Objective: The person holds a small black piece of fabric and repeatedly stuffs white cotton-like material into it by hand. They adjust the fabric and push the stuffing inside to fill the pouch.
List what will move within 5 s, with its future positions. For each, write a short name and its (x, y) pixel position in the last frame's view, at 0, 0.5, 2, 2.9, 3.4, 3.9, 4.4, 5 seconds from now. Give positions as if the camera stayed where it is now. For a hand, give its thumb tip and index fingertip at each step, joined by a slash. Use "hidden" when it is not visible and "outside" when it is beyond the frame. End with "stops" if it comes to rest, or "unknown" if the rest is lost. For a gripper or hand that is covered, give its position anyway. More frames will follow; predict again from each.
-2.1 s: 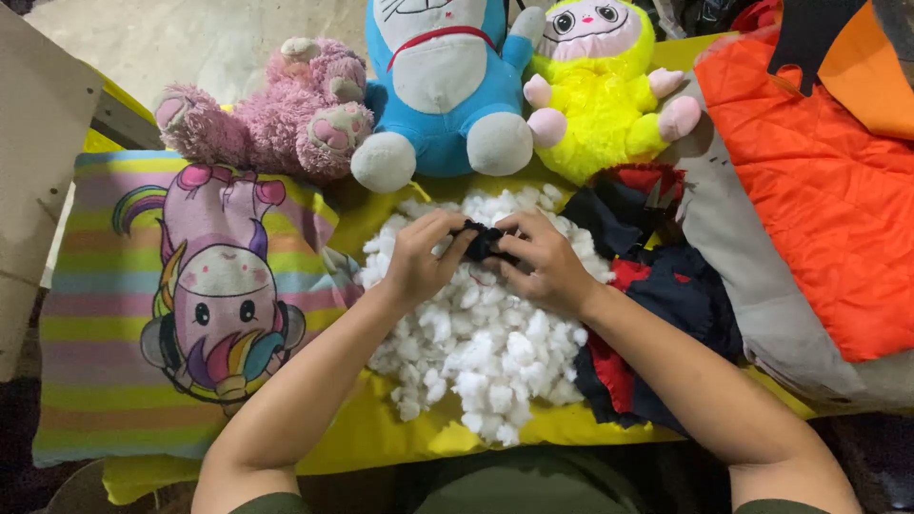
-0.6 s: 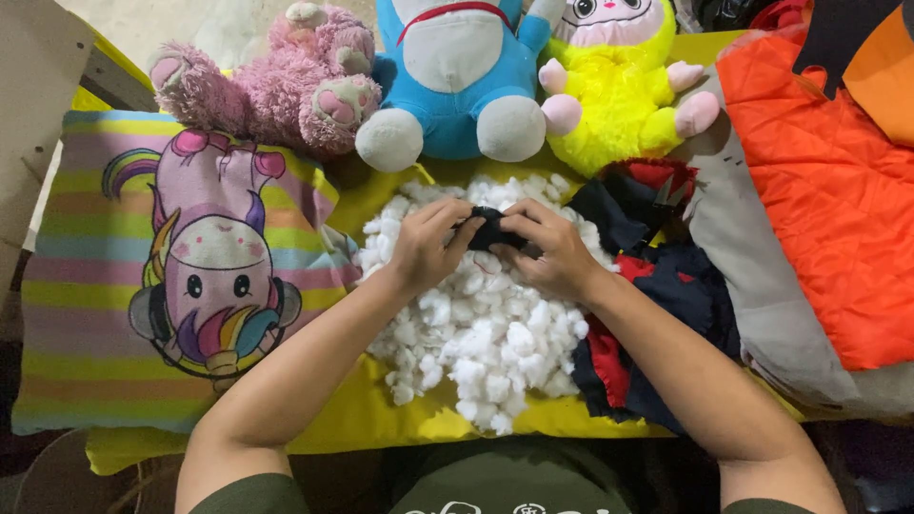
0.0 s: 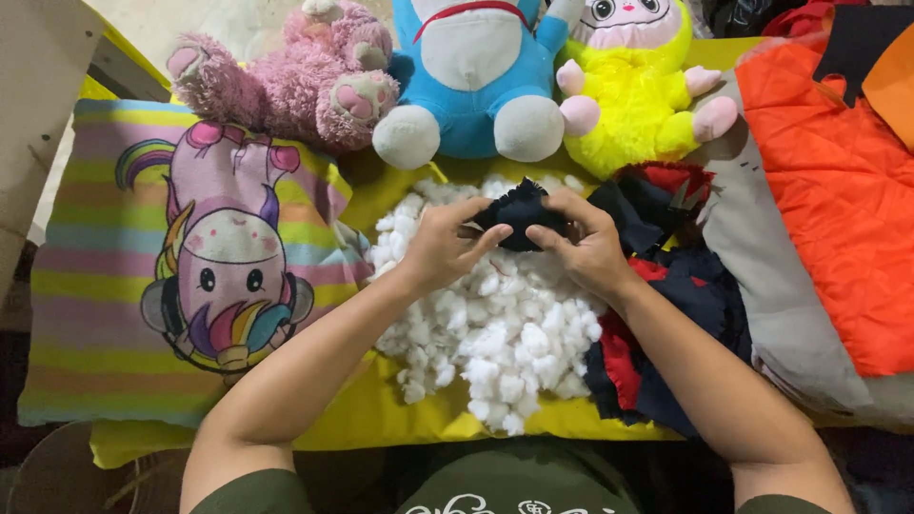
black fabric pouch: (520, 217) (518, 229) (706, 231) (641, 171) stops
black fabric pouch: (688, 286) (688, 286) (688, 286) (688, 286) (665, 314) (691, 310) (559, 255) (493, 209)
left hand: (500, 227)/(502, 210) (506, 244)/(515, 211) (518, 271)/(530, 248) (519, 266)/(518, 250) (519, 261)/(520, 252) (518, 260)/(522, 248) (518, 280)/(528, 236) (465, 199)/(457, 191)
right hand: (530, 228)/(538, 209) (529, 230)/(534, 227) (759, 241)/(757, 217) (720, 180)/(724, 142) (670, 313)/(676, 288) (682, 300)/(689, 297) (602, 263)/(594, 254) (527, 218)/(523, 204)

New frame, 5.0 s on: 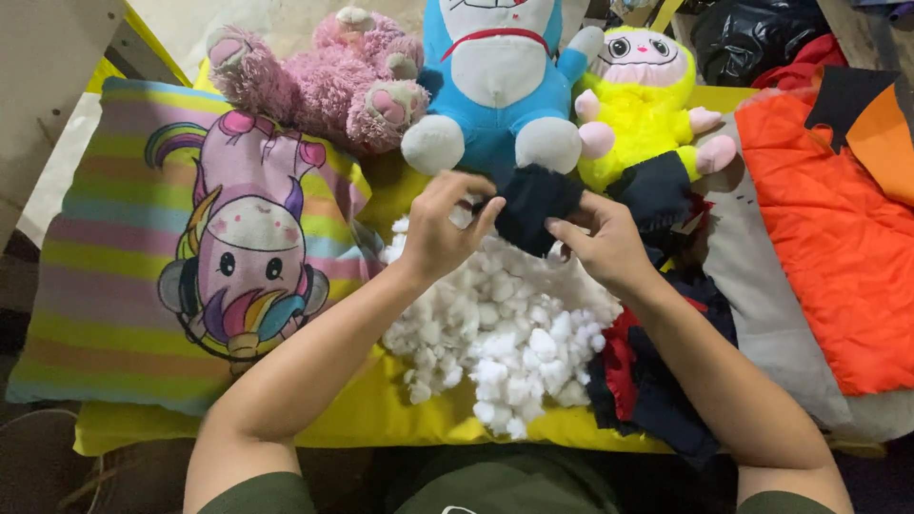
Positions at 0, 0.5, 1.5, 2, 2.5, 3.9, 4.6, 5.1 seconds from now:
black fabric pouch: (536, 208) (514, 214) (511, 203) (537, 209) (546, 217) (549, 224) (548, 236) (544, 240)
left hand: (503, 199)/(495, 191) (513, 212)/(503, 208) (502, 208)/(492, 209) (527, 236)/(517, 233) (528, 246)/(527, 238) (531, 244)/(545, 228) (522, 227)/(528, 197) (538, 277)/(550, 211)
right hand: (550, 224)/(546, 211) (532, 217)/(522, 213) (572, 246)/(595, 215) (538, 251)/(542, 238) (529, 250)/(543, 255) (552, 250)/(558, 241) (556, 244)/(565, 243) (549, 248)/(558, 251)

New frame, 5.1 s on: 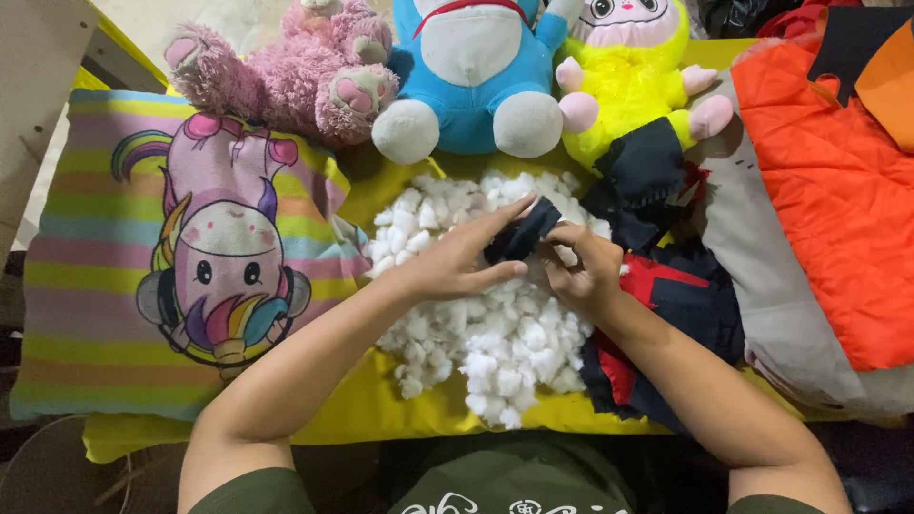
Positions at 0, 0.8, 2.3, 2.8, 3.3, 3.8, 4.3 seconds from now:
black fabric pouch: (523, 231) (512, 229) (518, 220) (524, 217) (515, 222) (511, 225) (494, 203)
left hand: (521, 271)/(532, 198) (505, 228)/(493, 227) (510, 237)/(519, 233) (517, 241)/(521, 231) (512, 232)/(512, 237) (514, 230)/(513, 238) (491, 204)/(492, 208)
right hand: (537, 236)/(545, 240) (540, 240)/(534, 250) (533, 246)/(531, 250) (543, 239)/(533, 246) (529, 244)/(529, 245) (534, 239)/(521, 239) (532, 224)/(533, 208)

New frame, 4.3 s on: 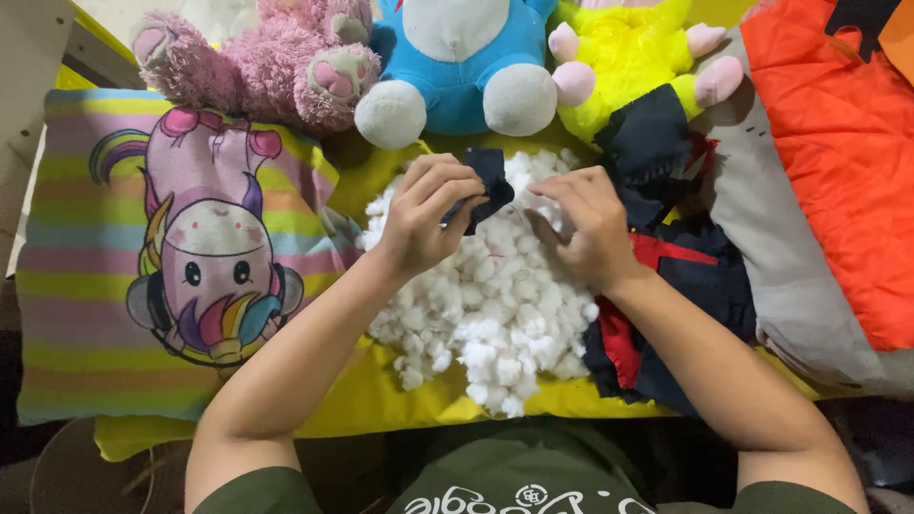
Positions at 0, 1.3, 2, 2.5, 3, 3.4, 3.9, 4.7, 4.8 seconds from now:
black fabric pouch: (484, 184) (502, 200) (500, 201) (504, 205) (500, 201) (482, 184) (487, 198) (502, 203) (500, 202)
white cotton tuft: hidden hidden hidden hidden hidden (514, 195) (515, 204) (522, 220) (522, 220)
left hand: (481, 186)/(482, 190) (504, 208)/(505, 215) (504, 209)/(503, 213) (508, 217)/(506, 222) (500, 209)/(501, 214) (481, 186)/(484, 188) (489, 199)/(491, 201) (503, 211)/(504, 215) (504, 212)/(505, 215)
right hand: (527, 204)/(528, 187) (529, 222)/(519, 224) (525, 221)/(520, 219) (525, 225)/(513, 227) (515, 236)/(504, 222) (533, 206)/(533, 183) (523, 209)/(520, 204) (522, 216)/(522, 212) (524, 216)/(528, 218)

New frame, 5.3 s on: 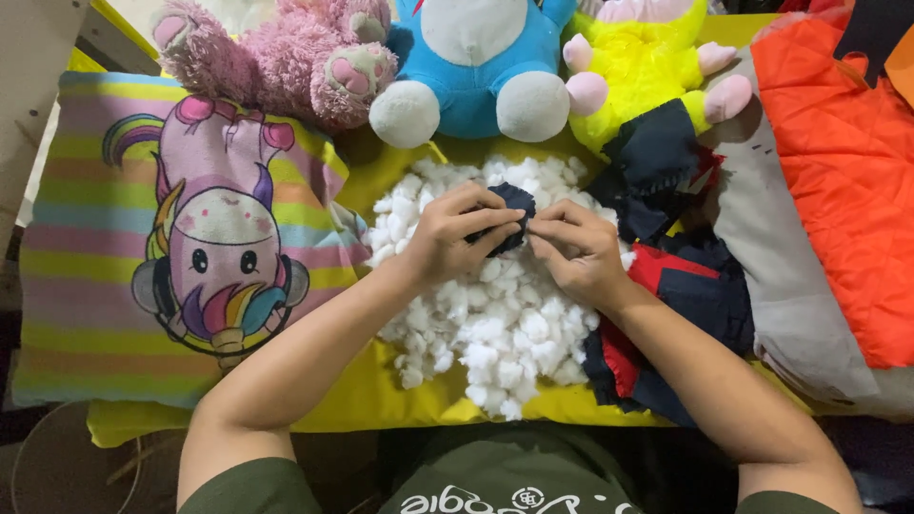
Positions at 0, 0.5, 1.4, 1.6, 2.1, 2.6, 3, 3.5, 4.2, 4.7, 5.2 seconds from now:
black fabric pouch: (510, 211) (511, 214) (510, 222) (517, 215) (520, 213) (521, 217) (522, 216) (524, 223) (503, 200) (496, 200) (496, 209)
left hand: (514, 214)/(518, 217) (515, 221)/(521, 210) (512, 214)/(522, 211) (529, 236)/(528, 188) (507, 214)/(528, 195) (512, 217)/(526, 201) (513, 216)/(528, 198) (516, 227)/(529, 210) (498, 196)/(504, 186) (488, 191)/(502, 179) (497, 211)/(490, 203)
right hand: (533, 235)/(524, 234) (535, 223)/(538, 219) (515, 239)/(518, 226) (537, 220)/(542, 208) (536, 222)/(529, 217) (529, 234)/(525, 233) (540, 227)/(535, 218) (523, 237)/(525, 240) (546, 215)/(545, 207) (530, 214)/(527, 196) (549, 210)/(545, 190)

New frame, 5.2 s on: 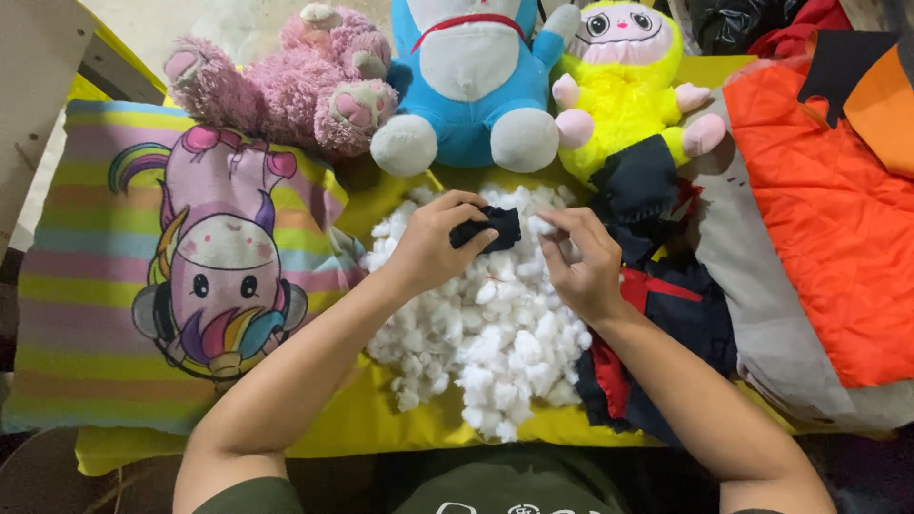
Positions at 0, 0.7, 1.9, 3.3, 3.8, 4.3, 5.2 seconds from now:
black fabric pouch: (490, 230) (509, 241) (510, 230) stops
white cotton tuft: (541, 226) (527, 230) (539, 234) (526, 227) (519, 231) hidden hidden
left hand: (491, 232)/(484, 225) (496, 240)/(500, 240) (497, 231)/(508, 218) (502, 239)/(515, 227) (498, 239)/(512, 223) (504, 243)/(519, 231) (496, 233)/(507, 233)
right hand: (541, 231)/(537, 212) (539, 236)/(529, 225) (537, 230)/(534, 220) (532, 234)/(519, 232) (525, 241)/(510, 241) (527, 237)/(516, 239) (515, 240)/(512, 238)

